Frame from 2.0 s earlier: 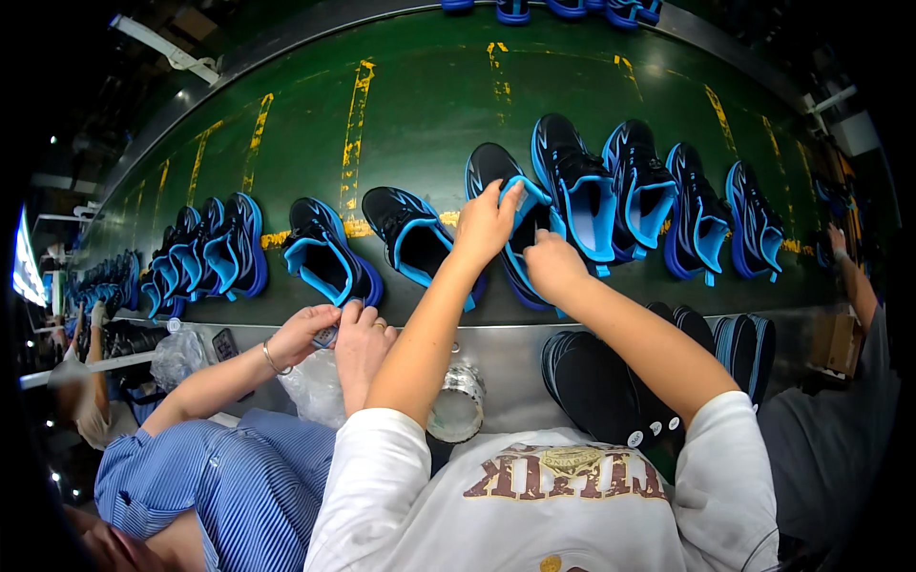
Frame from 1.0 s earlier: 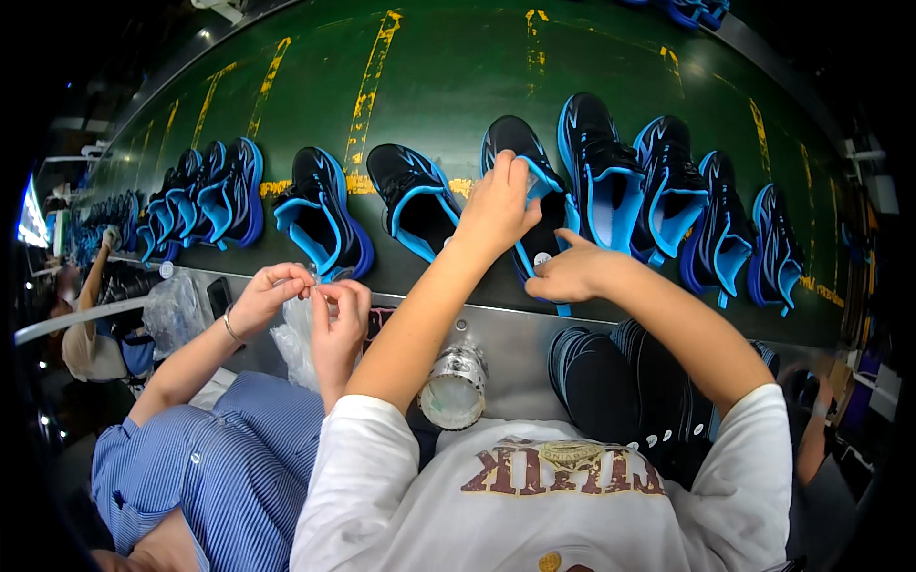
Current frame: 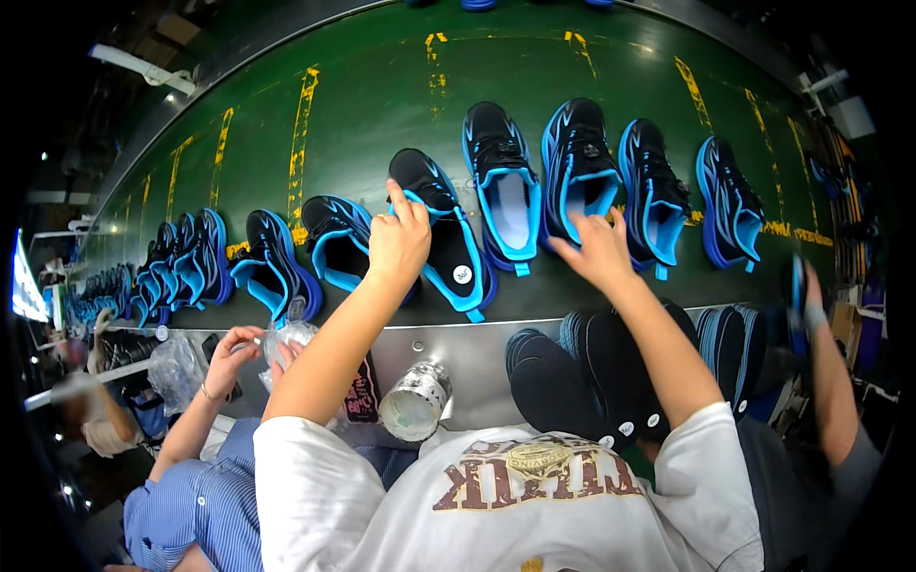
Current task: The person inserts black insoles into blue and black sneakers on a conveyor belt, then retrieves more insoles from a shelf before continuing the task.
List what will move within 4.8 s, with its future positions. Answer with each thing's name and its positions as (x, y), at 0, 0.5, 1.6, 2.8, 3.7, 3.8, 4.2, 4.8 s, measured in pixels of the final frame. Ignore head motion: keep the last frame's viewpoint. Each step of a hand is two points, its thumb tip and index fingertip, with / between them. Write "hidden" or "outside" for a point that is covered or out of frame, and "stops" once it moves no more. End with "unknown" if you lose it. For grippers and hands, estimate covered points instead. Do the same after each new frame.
black and blue sneaker: (501, 186) (501, 186) (517, 202) (533, 209) (530, 216) (532, 216) (530, 218) (522, 220)
black and blue sneaker: (580, 172) (622, 183) stops
black insole with blue underside: hidden hidden (740, 271) (552, 221) (546, 221) (548, 222) (545, 225) (556, 236)
left hand: (412, 221)/(402, 210) (421, 220)/(410, 208) (533, 155)/(510, 144) (542, 174)/(529, 180) (528, 176)/(525, 194) (528, 176)/(526, 195) (527, 177)/(508, 178) (516, 220)/(507, 204)
right hand: (559, 236)/(573, 217) (694, 327)/(703, 311) (746, 302)/(740, 304) (567, 249)/(568, 244) (551, 243)/(555, 239) (554, 249)/(558, 245) (563, 253)/(563, 250) (574, 301)/(574, 280)

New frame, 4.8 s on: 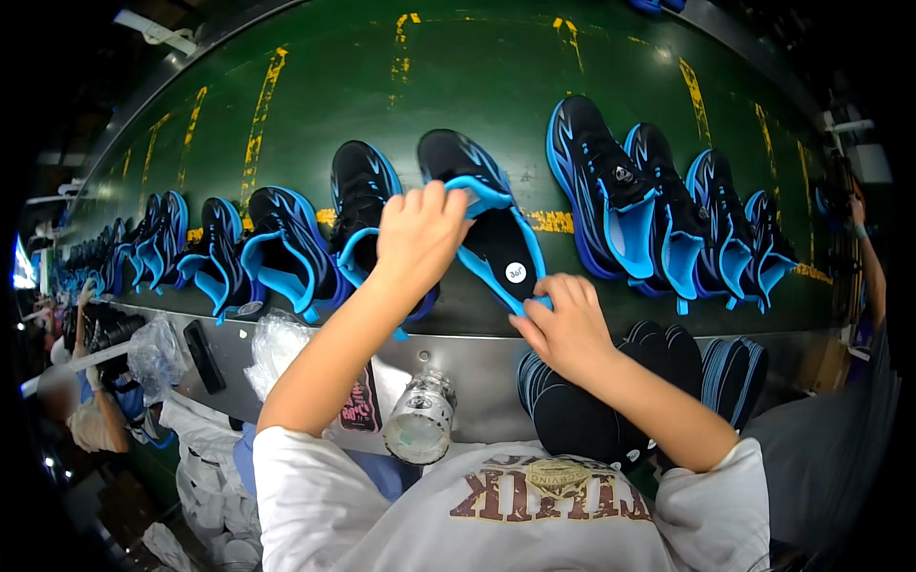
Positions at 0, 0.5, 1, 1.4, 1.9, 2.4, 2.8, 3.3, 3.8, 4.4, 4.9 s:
black and blue sneaker: (600, 190) (600, 190) (600, 190) (600, 190) (599, 207) (591, 216) (593, 216) (589, 217) (590, 215) (584, 207) (593, 215)
black insole with blue underside: hidden hidden (687, 387) (692, 383) (722, 264) (610, 227) (613, 235) (604, 224) (605, 221) (609, 220) (612, 219)
left hand: (467, 226)/(455, 209) (460, 200)/(447, 193) (454, 187)/(461, 195) (594, 201)/(570, 171) (630, 168)/(610, 163) (621, 176)/(591, 182) (613, 194)/(590, 175) (609, 186)/(592, 143) (614, 190)/(579, 170) (627, 223)/(614, 190) (610, 181)/(594, 186)
right hand: (524, 325)/(528, 300) (520, 333)/(520, 308) (654, 435)/(671, 414) (707, 432)/(716, 413) (752, 347)/(755, 344) (620, 251)/(623, 250) (619, 277)/(629, 267) (604, 256)/(602, 254) (606, 266)/(595, 250) (564, 219)/(551, 201) (618, 268)/(599, 249)

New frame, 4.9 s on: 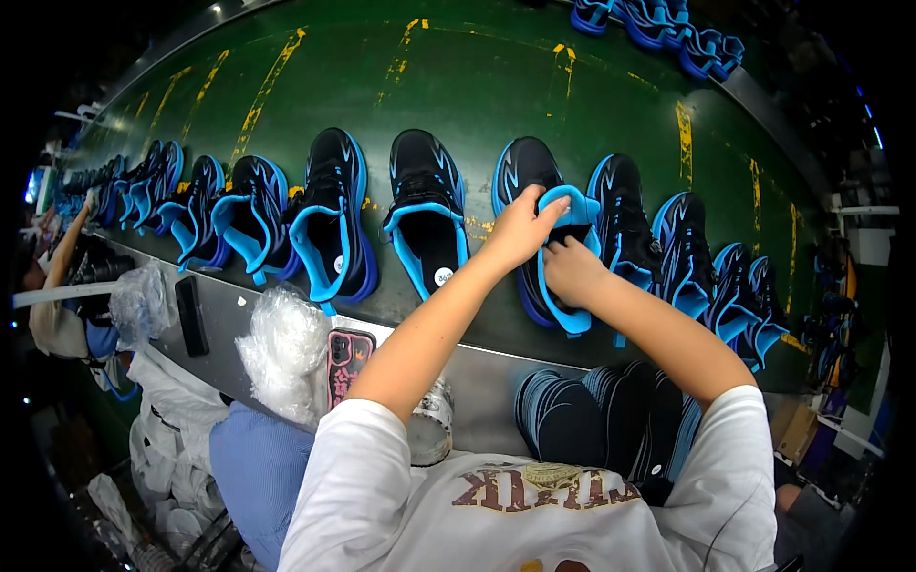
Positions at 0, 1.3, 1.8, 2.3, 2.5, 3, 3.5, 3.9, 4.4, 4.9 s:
black and blue sneaker: (624, 232) (624, 232) (624, 232) (624, 232) (624, 232) (624, 232) (615, 248) (637, 260) (631, 270) (631, 273)
black and blue sneaker: (683, 262) (683, 262) (683, 262) (683, 262) (683, 262) (714, 271) (706, 267) stops
black insole with blue underside: (564, 240) hidden (556, 260) stops
black insole with blue underside: hidden hidden hidden hidden hidden hidden (684, 417) (689, 419) (742, 393) (682, 340)
left hand: (561, 201)/(548, 205) (568, 240)/(556, 203) (555, 205)/(555, 184) (531, 267)/(547, 246) (522, 221)/(528, 209) (535, 244)/(532, 242) (619, 262)/(635, 215) (670, 238)/(647, 226) (667, 237)/(653, 236) (672, 248)/(653, 241)
right hand: (562, 289)/(547, 268) (526, 239)/(524, 229) (535, 318)/(564, 326) (564, 374)/(565, 353) (619, 349)/(628, 321) (718, 330)/(723, 311) (663, 455)/(683, 448) (673, 455)/(687, 453) (731, 386)/(726, 385) (677, 335)/(676, 336)

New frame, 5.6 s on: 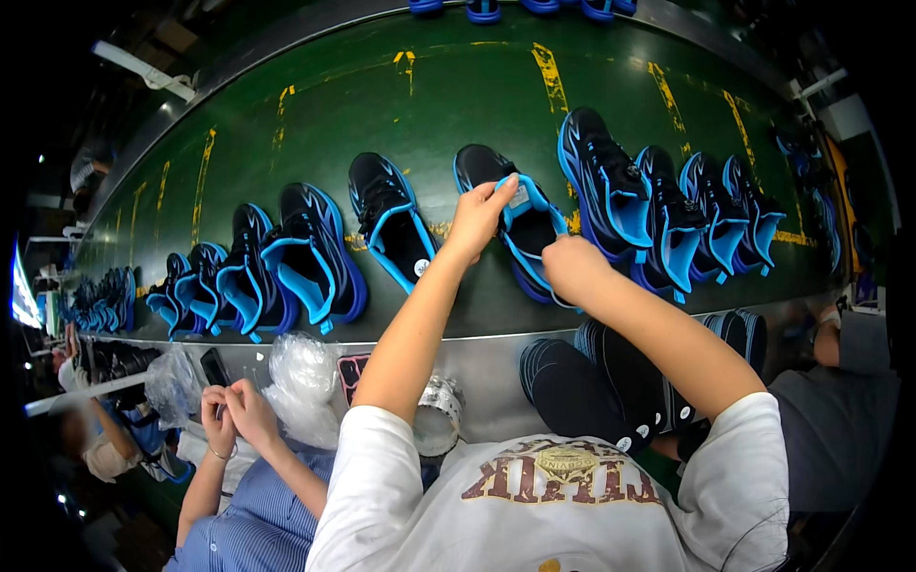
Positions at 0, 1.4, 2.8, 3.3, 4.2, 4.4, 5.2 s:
black and blue sneaker: (604, 186) (604, 186) (604, 186) (604, 186) (613, 205) (618, 210) (625, 211)
black insole with blue underside: hidden hidden hidden (705, 358) (709, 246) (683, 248) (647, 223)
left hand: (513, 179)/(516, 196) (516, 216)/(507, 193) (490, 188)/(475, 186) (561, 198)/(556, 207) (625, 161)/(605, 174) (629, 168)/(615, 191) (646, 185)/(627, 177)
right hand: (551, 272)/(552, 266) (558, 299)/(561, 283) (707, 334)/(713, 313) (676, 406)/(691, 380) (740, 279)/(741, 278) (714, 275)/(716, 273) (661, 258)/(666, 247)

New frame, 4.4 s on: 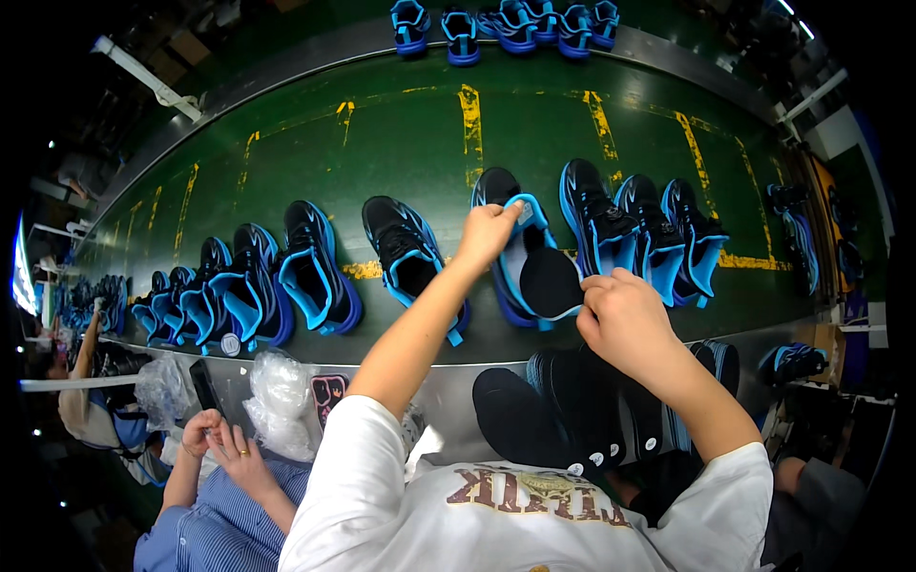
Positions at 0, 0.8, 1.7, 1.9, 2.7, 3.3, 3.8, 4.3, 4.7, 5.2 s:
black insole with blue underside: (551, 283) (547, 258) (548, 258) (543, 262) (528, 267) (517, 248) (547, 274) stops
black insole with blue underside: hidden hidden hidden hidden hidden hidden hidden (689, 370) (679, 376) (725, 329)
left hand: (522, 205)/(511, 229) (540, 220)/(529, 213) (519, 212)/(499, 208) (530, 221)/(515, 204) (503, 235)/(498, 228) (502, 231)/(496, 217) (509, 255)/(505, 244) (460, 207)/(468, 221) (567, 188)/(543, 216) (616, 212)/(596, 203)
right hand: (591, 311)/(596, 309) (561, 294)/(571, 282) (552, 288)/(555, 286) (557, 295)/(560, 293) (546, 328)/(554, 324) (485, 301)/(490, 251) (559, 340)/(560, 327) (633, 357)/(636, 337) (675, 421)/(689, 408) (728, 338)/(723, 339)

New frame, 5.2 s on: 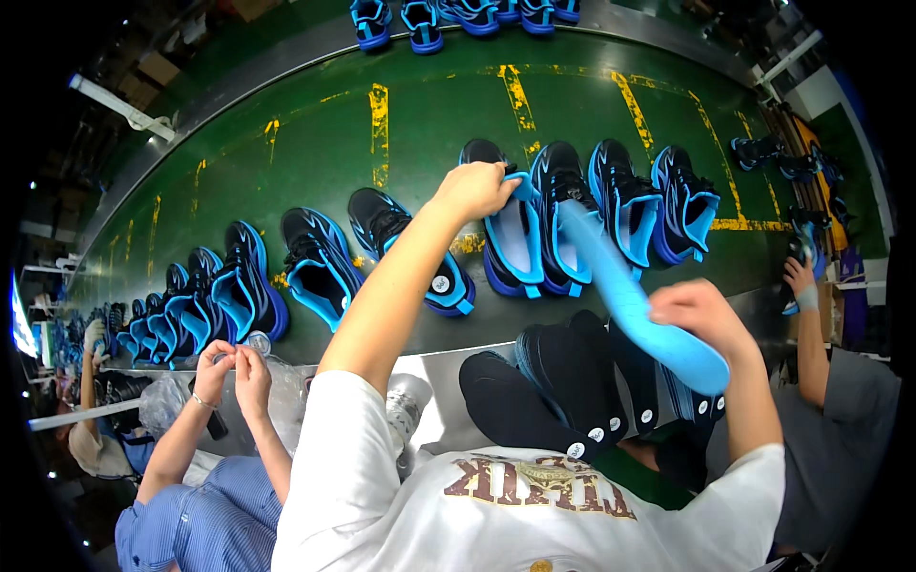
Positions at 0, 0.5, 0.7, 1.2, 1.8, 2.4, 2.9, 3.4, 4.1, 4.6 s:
black and blue sneaker: (504, 217) (491, 232) (493, 226) (487, 225) (498, 238) (490, 235) (491, 237) (483, 233) (484, 246) hidden
black insole with blue underside: (637, 307) (501, 239) (506, 239) (496, 235) (507, 248) (507, 258) (507, 258) (514, 275) (522, 295) hidden
left hand: (517, 186)/(498, 180) (499, 191)/(478, 204) (496, 193)/(479, 199) (491, 195)/(475, 217) (492, 199)/(466, 182) (488, 228)/(486, 224) (484, 236)/(477, 241) (524, 283)/(517, 280) (496, 288)/(492, 286) (541, 290)/(530, 291)
right hand: (652, 317)/(649, 318) (511, 265)/(514, 256) (505, 287)/(518, 277) (497, 258)/(502, 258) (518, 274)/(522, 272) (526, 310)/(530, 297) (560, 311)/(558, 283) (537, 316)/(540, 299) (539, 328)/(540, 304) (650, 332)/(645, 318)

